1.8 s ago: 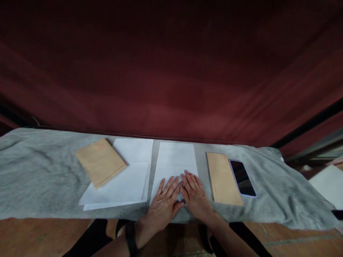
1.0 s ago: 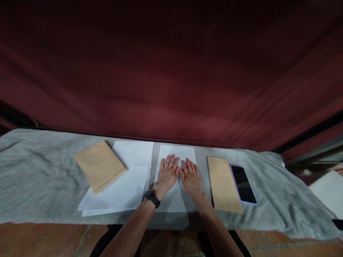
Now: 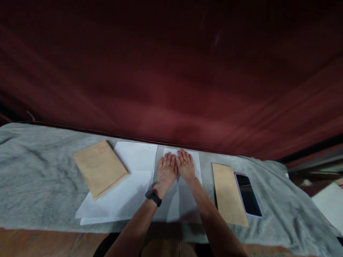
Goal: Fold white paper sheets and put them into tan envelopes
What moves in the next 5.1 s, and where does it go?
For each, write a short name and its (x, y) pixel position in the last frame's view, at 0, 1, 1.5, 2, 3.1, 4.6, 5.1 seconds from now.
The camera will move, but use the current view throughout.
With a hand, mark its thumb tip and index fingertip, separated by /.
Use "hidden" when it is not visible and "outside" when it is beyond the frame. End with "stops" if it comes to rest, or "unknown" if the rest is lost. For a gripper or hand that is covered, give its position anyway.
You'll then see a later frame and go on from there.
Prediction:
white paper sheet: (180, 183) (180, 183) (180, 183) (181, 177) (186, 172) (184, 175) (183, 175)
left hand: (175, 165)/(174, 155) (182, 198)/(183, 183) (171, 225)/(180, 206) (168, 197)/(172, 197) (165, 179)/(164, 169) (188, 196)/(194, 181) (185, 193)/(184, 177)
right hand: (179, 159)/(179, 152) (191, 208)/(194, 192) (211, 210)/(198, 194) (211, 207)/(200, 189) (205, 185)/(203, 185) (185, 186)/(184, 174) (189, 188)/(192, 175)

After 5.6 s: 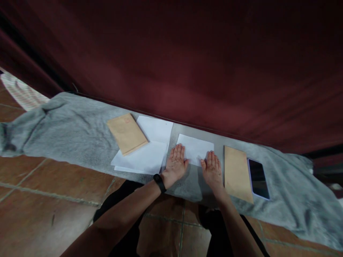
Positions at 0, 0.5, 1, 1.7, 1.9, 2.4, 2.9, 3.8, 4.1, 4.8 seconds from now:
left hand: (187, 160)/(183, 148) (193, 153)/(195, 143) (193, 148)/(193, 140) (191, 147)/(186, 137) (188, 147)/(184, 137) (194, 152)/(196, 142) (188, 149)/(185, 139) (191, 162)/(196, 151) (191, 159)/(188, 148) (190, 159)/(187, 147)
right hand: (202, 163)/(210, 153) (202, 154)/(204, 146) (198, 149)/(198, 143) (203, 151)/(210, 145) (206, 152)/(212, 146) (198, 153)/(199, 145) (203, 153)/(209, 146) (197, 160)/(197, 150) (202, 160)/(208, 150) (205, 159)/(211, 151)

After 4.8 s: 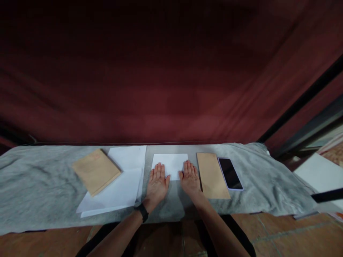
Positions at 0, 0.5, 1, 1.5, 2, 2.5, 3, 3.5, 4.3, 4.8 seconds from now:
left hand: (168, 178)/(163, 167) (169, 176)/(169, 165) (170, 168)/(172, 159) (169, 166)/(169, 158) (171, 167)/(170, 159) (171, 168)/(170, 159) (172, 167)/(171, 159) (169, 166)/(167, 157) (164, 167)/(159, 159) (164, 167)/(161, 158)
right hand: (182, 173)/(186, 164) (179, 172)/(181, 162) (172, 165)/(172, 159) (173, 165)/(174, 158) (175, 166)/(176, 158) (180, 167)/(183, 158) (183, 166)/(184, 158) (175, 167)/(177, 159) (179, 166)/(183, 157) (182, 165)/(185, 156)

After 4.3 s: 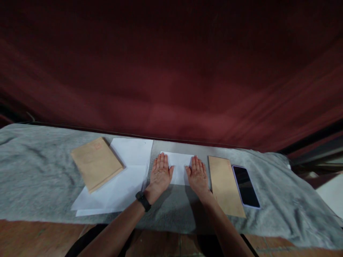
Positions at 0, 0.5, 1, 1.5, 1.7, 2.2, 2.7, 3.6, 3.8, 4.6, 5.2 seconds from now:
left hand: (171, 167)/(166, 156) (171, 168)/(168, 156) (181, 181)/(183, 167) (182, 184)/(183, 172) (183, 185)/(183, 172) (184, 187)/(183, 174) (184, 188)/(183, 174) (177, 167)/(178, 157) (175, 165)/(175, 155) (170, 166)/(169, 155) (170, 167)/(169, 155)
right hand: (188, 168)/(193, 159) (191, 168)/(195, 158) (182, 174)/(182, 164) (183, 176)/(183, 164) (184, 176)/(183, 164) (186, 176)/(186, 164) (189, 175)/(191, 164) (180, 168)/(181, 159) (181, 167)/(183, 158) (186, 168)/(191, 158) (190, 169)/(194, 160)

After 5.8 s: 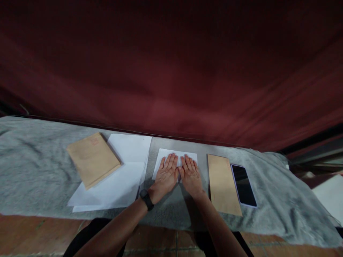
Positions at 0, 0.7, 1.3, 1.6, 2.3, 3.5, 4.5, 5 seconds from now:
left hand: (175, 169)/(177, 158) (166, 165)/(163, 155) (158, 162)/(159, 151) (158, 164)/(161, 153) (158, 164)/(160, 154) (177, 175)/(179, 163) (177, 175)/(179, 163) (169, 167)/(167, 155)
right hand: (181, 169)/(181, 158) (185, 169)/(189, 158) (185, 169)/(189, 158) (185, 169)/(189, 159) (184, 170)/(186, 158) (182, 165)/(185, 154) (178, 176)/(179, 163) (184, 173)/(190, 161)

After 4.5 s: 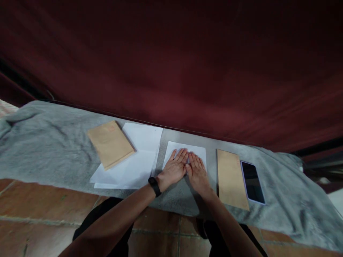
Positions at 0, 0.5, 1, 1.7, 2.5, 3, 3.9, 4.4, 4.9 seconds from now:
left hand: (186, 166)/(189, 154) (179, 157)/(177, 147) (180, 155)/(178, 144) (185, 157)/(186, 147) (178, 155)/(173, 144) (175, 156)/(171, 145) (184, 167)/(185, 155) (183, 166)/(180, 153) (182, 166)/(178, 153)
right hand: (188, 167)/(189, 155) (193, 164)/(199, 154) (200, 160)/(203, 152) (191, 156)/(193, 147) (196, 158)/(204, 149) (199, 160)/(206, 151) (192, 166)/(195, 155) (194, 166)/(199, 155) (195, 167)/(202, 157)

